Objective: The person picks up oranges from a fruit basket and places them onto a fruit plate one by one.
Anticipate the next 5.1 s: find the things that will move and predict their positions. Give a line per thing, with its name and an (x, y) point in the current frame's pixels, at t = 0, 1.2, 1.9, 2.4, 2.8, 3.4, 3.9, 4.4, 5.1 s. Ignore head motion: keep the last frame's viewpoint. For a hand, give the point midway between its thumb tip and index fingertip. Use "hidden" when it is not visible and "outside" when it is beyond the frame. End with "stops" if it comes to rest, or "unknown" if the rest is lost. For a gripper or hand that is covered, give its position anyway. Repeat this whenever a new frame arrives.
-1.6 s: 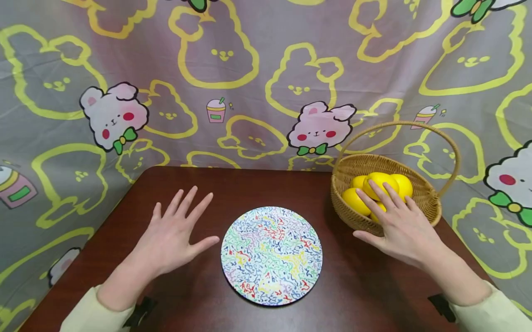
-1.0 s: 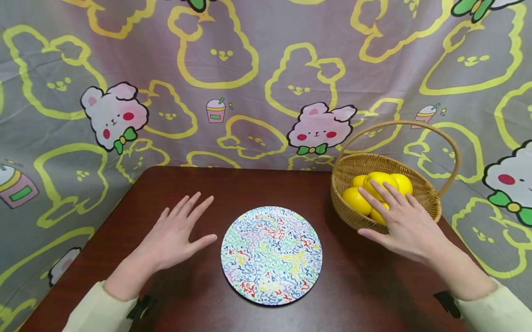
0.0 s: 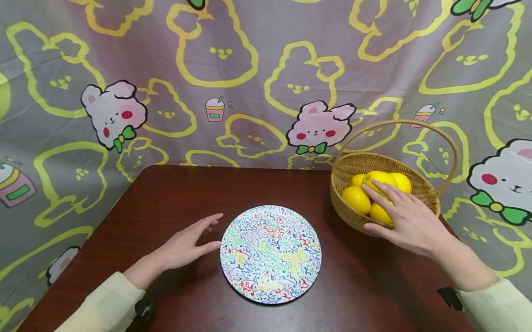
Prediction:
left hand: (220, 230) (227, 244) stops
right hand: (364, 208) (372, 199) (375, 192) (377, 186) (383, 174) (379, 173) (379, 172) (380, 171) (377, 177)

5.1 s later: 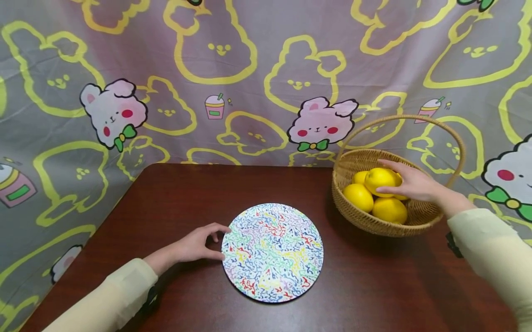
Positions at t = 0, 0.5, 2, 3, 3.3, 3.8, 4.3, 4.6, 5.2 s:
yellow citrus fruit: (382, 182) (380, 181) (380, 179) (378, 174) (374, 174) (361, 175) (345, 177) (329, 184) (302, 199)
right hand: (379, 174) (374, 176) (375, 177) (371, 175) (366, 173) (353, 175) (337, 178) (322, 185) (295, 202)

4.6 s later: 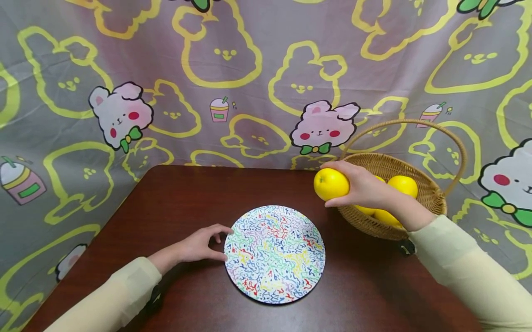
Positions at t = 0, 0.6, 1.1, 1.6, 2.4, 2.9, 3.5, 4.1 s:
yellow citrus fruit: (332, 185) (305, 200) (289, 206) (275, 210) (263, 215) (263, 215) (259, 216) (258, 216)
right hand: (324, 187) (298, 203) (283, 209) (269, 214) (257, 218) stops

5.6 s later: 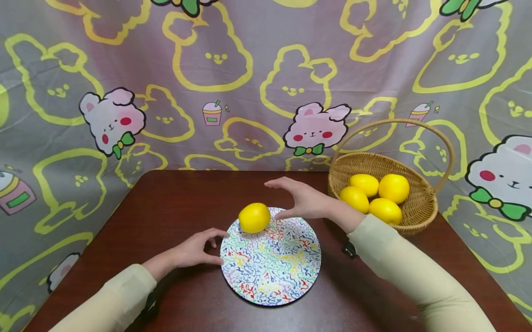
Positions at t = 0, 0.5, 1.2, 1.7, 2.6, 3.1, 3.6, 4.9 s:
right hand: (270, 203) (288, 194) (324, 185) (346, 177) (377, 175) (363, 183) (354, 185) (346, 198)

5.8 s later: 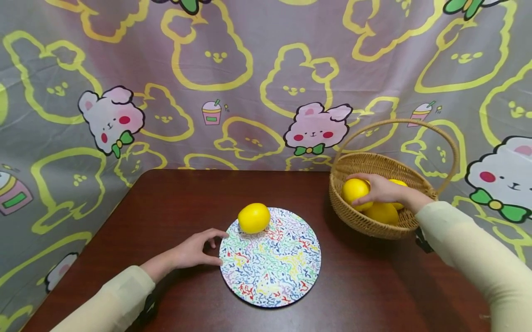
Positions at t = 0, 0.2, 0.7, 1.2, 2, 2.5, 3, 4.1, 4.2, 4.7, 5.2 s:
yellow citrus fruit: (357, 194) (359, 189) (365, 182) (371, 179) (364, 182) (345, 191) (323, 200) (293, 216) (292, 218) (290, 220) (286, 220)
right hand: (350, 191) (353, 186) (359, 178) (363, 175) (357, 178) (338, 187) (316, 199) (286, 218) (285, 219) (283, 219) (280, 220)

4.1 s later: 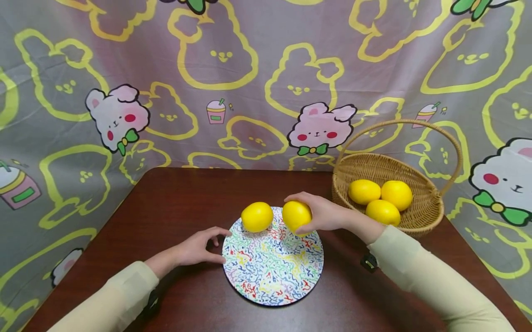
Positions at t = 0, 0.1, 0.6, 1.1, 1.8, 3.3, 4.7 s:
right hand: (290, 217) (289, 218) (286, 218) (283, 219) (281, 218) (283, 212) (310, 195)

